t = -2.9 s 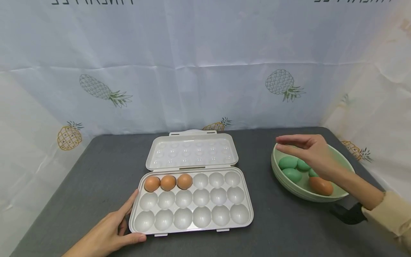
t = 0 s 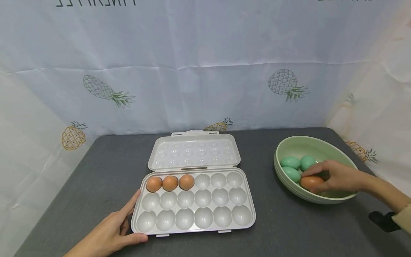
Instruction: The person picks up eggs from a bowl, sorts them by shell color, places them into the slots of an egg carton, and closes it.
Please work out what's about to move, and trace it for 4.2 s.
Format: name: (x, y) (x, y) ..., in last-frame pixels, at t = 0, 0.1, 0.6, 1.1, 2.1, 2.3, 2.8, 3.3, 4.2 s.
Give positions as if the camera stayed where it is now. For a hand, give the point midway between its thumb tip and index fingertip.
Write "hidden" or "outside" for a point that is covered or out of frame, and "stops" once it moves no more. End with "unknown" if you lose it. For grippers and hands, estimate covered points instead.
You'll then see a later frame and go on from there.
brown egg: (312, 183) (312, 183) (308, 173) (306, 156) (256, 150) (244, 152) (220, 166) (205, 177) (202, 181)
right hand: (309, 187) (308, 187) (308, 175) (308, 155) (254, 148) (241, 152) (216, 167) (200, 180) (198, 185)

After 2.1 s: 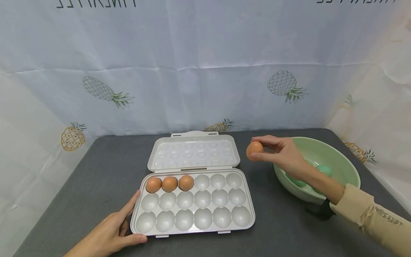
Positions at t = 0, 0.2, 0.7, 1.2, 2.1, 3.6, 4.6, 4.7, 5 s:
brown egg: (255, 151) (243, 153) (219, 167) (204, 178) (202, 182) stops
right hand: (253, 149) (240, 153) (215, 167) (199, 181) (198, 185) (231, 155) (314, 159) (313, 161) (305, 169)

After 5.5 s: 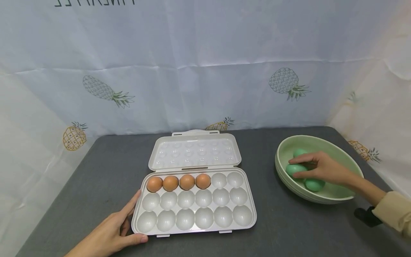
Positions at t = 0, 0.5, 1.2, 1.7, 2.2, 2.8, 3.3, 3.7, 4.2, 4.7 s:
green egg: (296, 171) (292, 168) (290, 166) (290, 156) (285, 143) (261, 146) (236, 154) (212, 163) (174, 177) (151, 197)
right hand: (294, 171) (287, 169) (285, 166) (288, 154) (285, 142) (259, 144) (235, 154) (207, 162) (166, 180) (141, 202)

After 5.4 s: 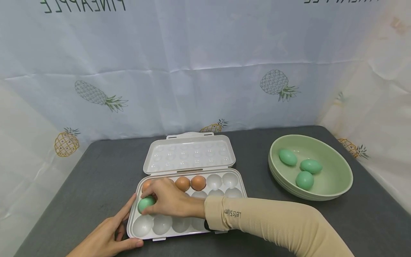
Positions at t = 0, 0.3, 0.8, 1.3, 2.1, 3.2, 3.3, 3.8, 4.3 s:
right hand: (139, 212) (139, 211) (135, 203) (162, 155) (251, 139) (286, 154) (285, 155) (281, 156) (280, 158)

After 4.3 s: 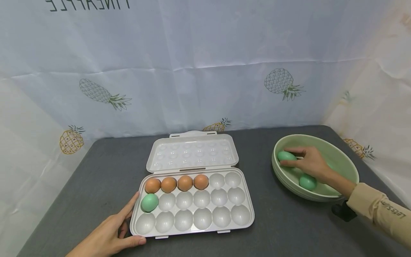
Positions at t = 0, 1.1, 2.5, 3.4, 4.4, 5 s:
green egg: (287, 158) (277, 143) (206, 167) (167, 201) stops
right hand: (283, 157) (276, 142) (201, 168) (159, 206) (159, 208) (158, 194)

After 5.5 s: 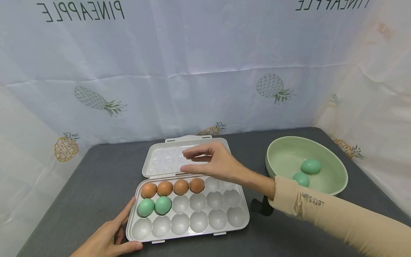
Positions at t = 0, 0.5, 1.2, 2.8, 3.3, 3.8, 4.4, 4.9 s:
green egg: (301, 180) (301, 180) (301, 180) (291, 177) (290, 175) (288, 160) (285, 147) (271, 147)
right hand: (183, 164) (236, 154) (287, 157) (289, 180) (286, 177) (283, 163) (286, 145) (271, 144)

